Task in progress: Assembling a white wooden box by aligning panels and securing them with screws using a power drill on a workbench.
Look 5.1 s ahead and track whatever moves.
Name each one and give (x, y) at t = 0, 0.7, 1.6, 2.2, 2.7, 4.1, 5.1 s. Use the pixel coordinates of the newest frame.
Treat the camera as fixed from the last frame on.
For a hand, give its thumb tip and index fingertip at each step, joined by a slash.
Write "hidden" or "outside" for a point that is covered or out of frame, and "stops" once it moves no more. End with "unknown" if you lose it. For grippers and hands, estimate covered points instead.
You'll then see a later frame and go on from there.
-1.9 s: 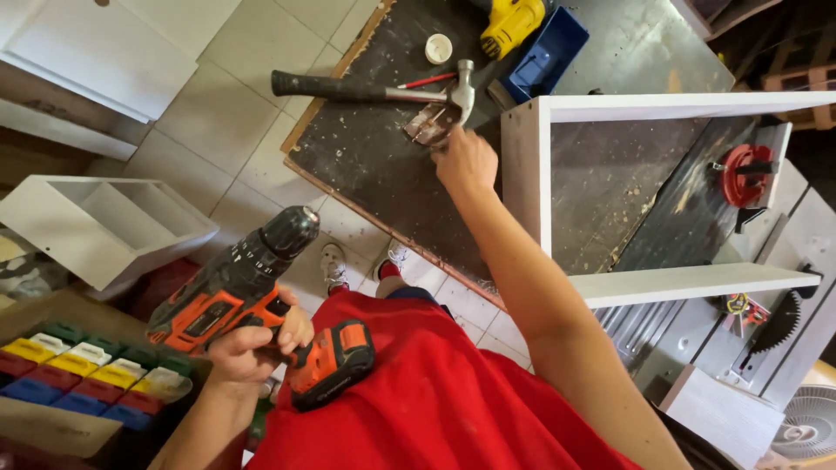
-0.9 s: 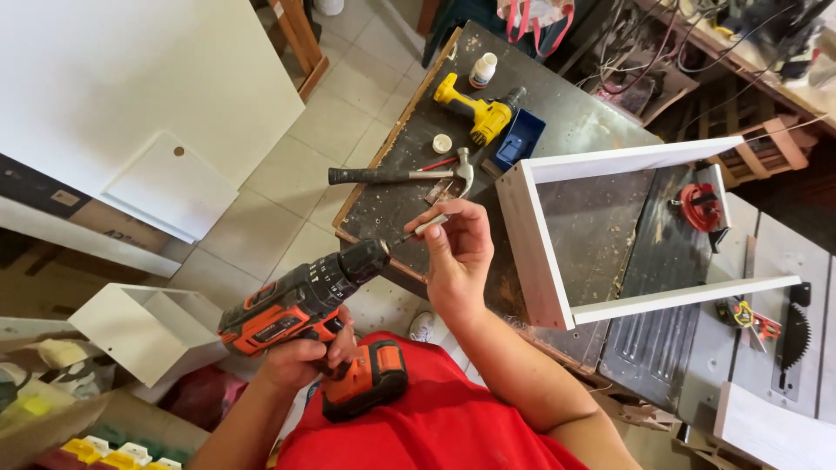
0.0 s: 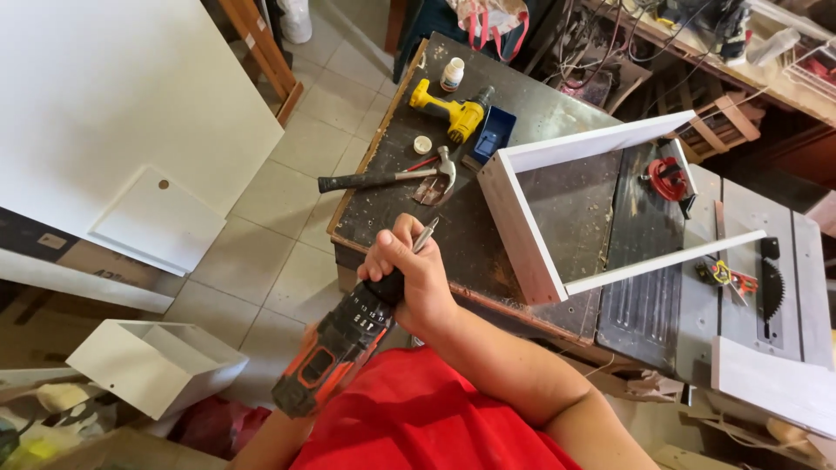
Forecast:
orange and black cordless drill: (340, 342) (341, 354) (343, 326) (345, 311) (352, 313) (325, 347) (406, 372)
silver screwdriver bit: (425, 235) (432, 249) (373, 236) (354, 231) (363, 229) (347, 248) (494, 302)
left hand: (368, 348)/(364, 331) (379, 355)/(362, 358) unknown
right hand: (382, 232)/(405, 250) (382, 255)/(404, 264) (500, 150)/(483, 139) (489, 148)/(488, 150) (488, 144)/(492, 144) (474, 226)/(471, 231) (516, 291)/(510, 288)

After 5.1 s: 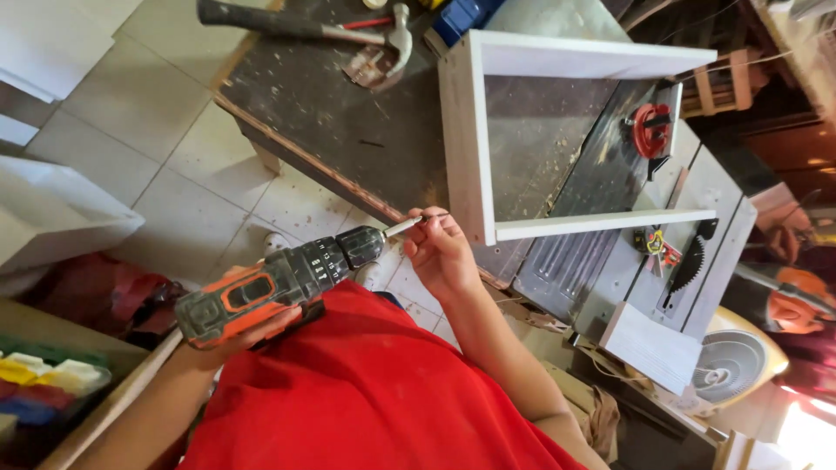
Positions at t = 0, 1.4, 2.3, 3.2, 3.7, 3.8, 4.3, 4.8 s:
orange and black cordless drill: (272, 287) (358, 296) (361, 283) (356, 279) (356, 277) stops
silver screwdriver bit: (402, 226) (444, 250) (449, 246) stops
small black screw: (435, 217) (468, 239) stops
left hand: (273, 287)/(271, 266) (380, 311)/(376, 291) (380, 301)/(368, 312) (374, 284)/(361, 298) (369, 285)/(353, 301) (370, 286)/(354, 302) (372, 290)/(358, 306) (375, 294)/(362, 310)
right hand: (433, 218)/(428, 213) (461, 241)/(454, 240) (466, 241)/(459, 238) (493, 243)/(498, 233) stops

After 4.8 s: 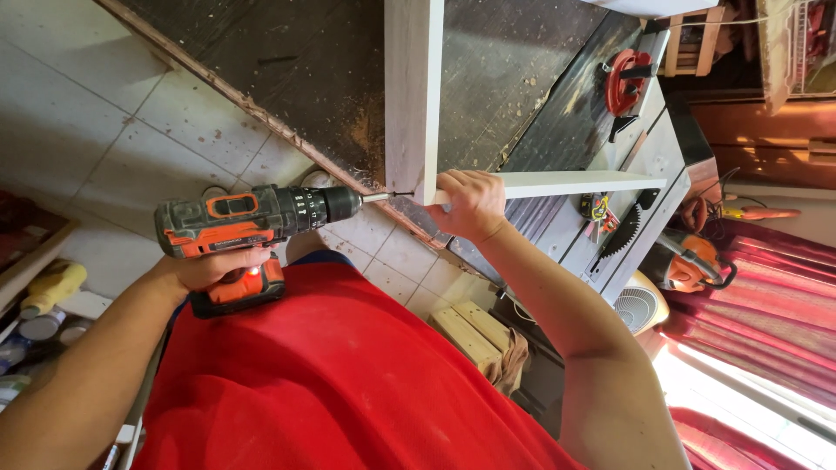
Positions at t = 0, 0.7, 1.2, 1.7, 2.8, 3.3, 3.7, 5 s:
orange and black cordless drill: (246, 223) (255, 209) (258, 208) (267, 209) (144, 254) (27, 309) (52, 289) (193, 249)
silver screwdriver bit: (376, 197) (385, 193) (386, 193) (393, 195) (287, 179) (177, 204) (233, 215) (321, 221)
small black screw: (277, 59) (277, 59) (277, 59) (277, 59) (277, 59) (259, 57) (265, 210) (339, 213)
left hand: (271, 254)/(253, 275) (286, 238)/(267, 259) (285, 240)/(266, 259) (290, 237)/(271, 258) (183, 272)/(188, 264) (80, 325)/(93, 301) (100, 312)/(92, 316) (217, 286)/(202, 301)
right hand: (427, 198)/(441, 194) (427, 197)/(441, 194) (432, 200)/(440, 193) (435, 197)/(441, 194) (390, 233)/(423, 224) (268, 59)/(264, 55) (280, 206)/(262, 216) (344, 206)/(336, 202)

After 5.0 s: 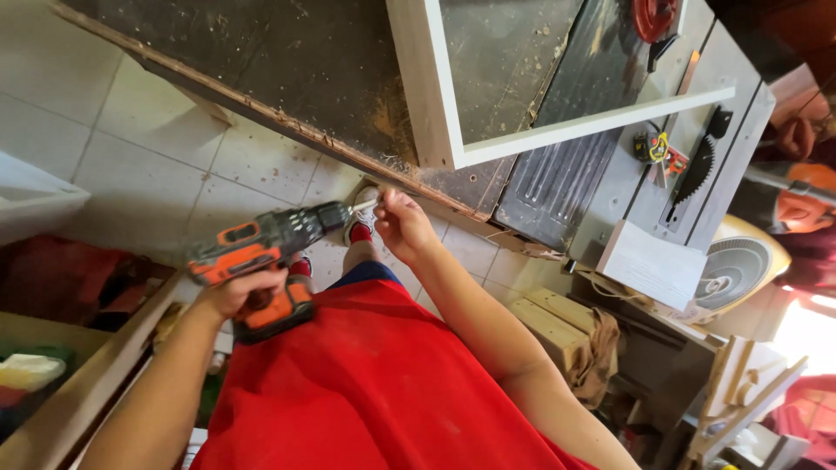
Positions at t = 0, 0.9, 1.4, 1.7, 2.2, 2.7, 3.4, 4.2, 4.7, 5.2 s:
orange and black cordless drill: (264, 248) (294, 217) (297, 211) (299, 206) (295, 196) (302, 192) (315, 173) (325, 175) (251, 59) outside
silver screwdriver bit: (366, 206) (388, 174) (390, 173) (393, 170) (398, 167) (403, 167) (411, 159) (418, 168) outside hidden
small black screw: (383, 200) (419, 164) (422, 164) (423, 162) (422, 160) (423, 161) (428, 156) hidden hidden hidden
white three-sided wooden frame: (426, 72) (426, 72) (426, 72) (426, 72) (426, 72) (426, 72) (426, 72) (430, 58) (447, 13) (443, 25)
left hand: (288, 278)/(279, 293) (322, 241)/(315, 257) (324, 239)/(314, 254) (326, 235)/(318, 255) (324, 231)/(310, 246) (335, 229)/(320, 252) (341, 213)/(329, 239) (337, 210)/(339, 235) (267, 136)/(284, 109) outside
right hand: (385, 193)/(379, 191) (412, 160)/(398, 163) (415, 159)/(402, 161) (417, 158)/(402, 159) (460, 169)/(472, 141) (466, 166)/(484, 166) (467, 155)/(483, 164) (463, 157)/(483, 163) (458, 174)/(476, 162) (451, 171)/(468, 152)

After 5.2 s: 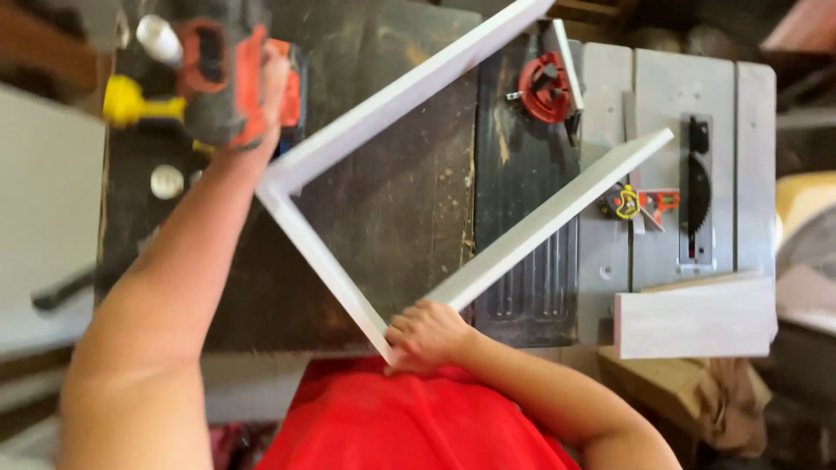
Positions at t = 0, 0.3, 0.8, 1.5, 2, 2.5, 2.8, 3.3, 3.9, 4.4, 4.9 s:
orange and black cordless drill: (229, 76) outside outside outside (309, 36) stops
white three-sided wooden frame: (329, 272) (331, 275) (326, 271) (323, 268) (318, 276) (295, 290) (326, 294) (414, 167) (447, 111) (453, 104) (442, 90)
left hand: (264, 53)/(265, 61) outside (320, 3)/outside (315, 65)/(296, 43) (353, 139)/(330, 127) (394, 159)/(370, 136) (490, 228)/(497, 220) (535, 250)/(540, 246) (535, 232)/(542, 226) (344, 383)/(323, 355) (337, 327)/(319, 299)
right hand: (382, 376)/(401, 341) (382, 374)/(407, 343) (387, 374)/(405, 341) (533, 257)/(518, 242) (547, 243)/(540, 241) (571, 408)/(560, 414) outside (365, 417)/(368, 430) (341, 305)/(359, 313) (533, 411)/(565, 407) (512, 384)/(531, 380)

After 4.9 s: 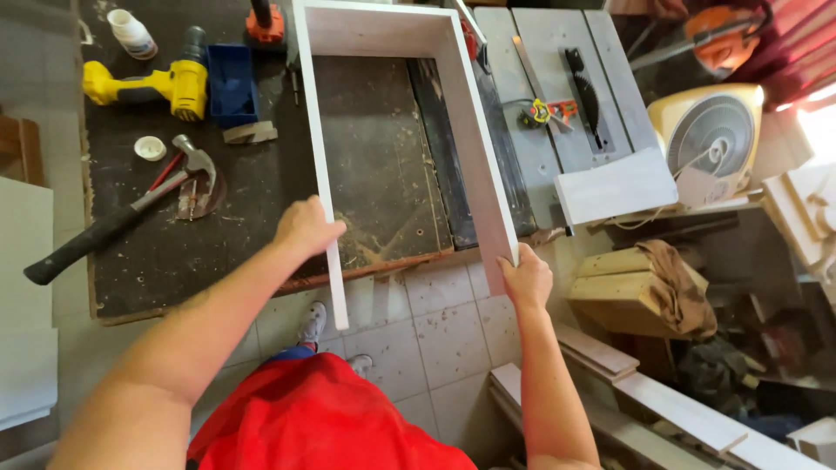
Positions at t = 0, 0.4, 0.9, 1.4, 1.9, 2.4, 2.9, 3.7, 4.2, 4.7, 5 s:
white three-sided wooden frame: (379, 29) (382, 9) (453, 148) (447, 141) (439, 125) (432, 156) stops
short white wooden panel: (617, 188) (617, 188) (617, 188) (617, 188) (617, 188) (617, 188) (617, 188) (631, 196) (557, 226) (400, 318) (331, 328)
left hand: (342, 231)/(319, 220) (319, 197)/(304, 188) (296, 169)/(280, 161) (276, 205)/(253, 219) (263, 185)/(260, 187) (284, 216)/(279, 204) (546, 250)/(540, 241) (560, 204)/(555, 195) (476, 219)/(469, 229) (284, 319)/(272, 321) (231, 318)/(223, 298)
right hand: (498, 262)/(512, 254) (476, 250)/(490, 247) (465, 226)/(474, 237) (447, 241)/(454, 253) (425, 240)/(439, 253) (479, 250)/(480, 248) (646, 217)/(651, 217) (678, 222)/(681, 212) (626, 209)/(626, 209) (516, 286)/(501, 278) (433, 324)/(425, 307)

